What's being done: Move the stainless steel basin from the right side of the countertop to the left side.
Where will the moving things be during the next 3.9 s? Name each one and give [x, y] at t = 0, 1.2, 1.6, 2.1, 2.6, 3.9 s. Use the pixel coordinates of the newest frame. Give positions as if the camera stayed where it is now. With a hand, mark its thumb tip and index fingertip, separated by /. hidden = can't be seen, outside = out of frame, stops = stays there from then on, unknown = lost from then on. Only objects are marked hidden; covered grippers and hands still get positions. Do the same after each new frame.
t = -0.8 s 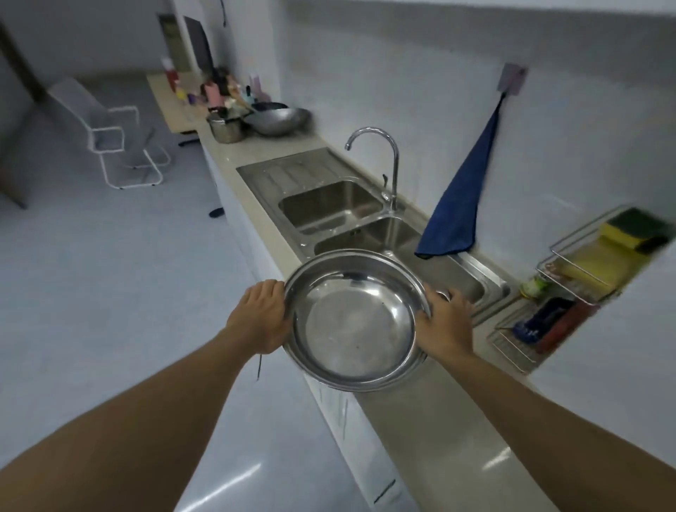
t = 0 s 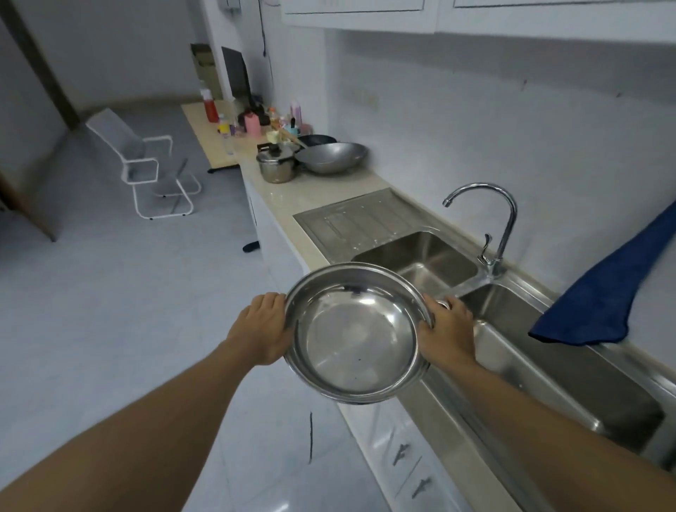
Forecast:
stainless steel basin: [357, 333] [287, 216] [289, 201] [304, 187] [309, 189] [303, 177]
left hand: [293, 322]/[289, 302] [250, 207]/[252, 195] [256, 195]/[258, 169] [277, 183]/[284, 158] [288, 180]/[297, 163] [291, 172]/[298, 165]
right hand: [425, 328]/[422, 298] [323, 207]/[326, 200] [320, 196]/[327, 190] [330, 188]/[335, 182] [331, 190]/[340, 183] [308, 172]/[322, 175]

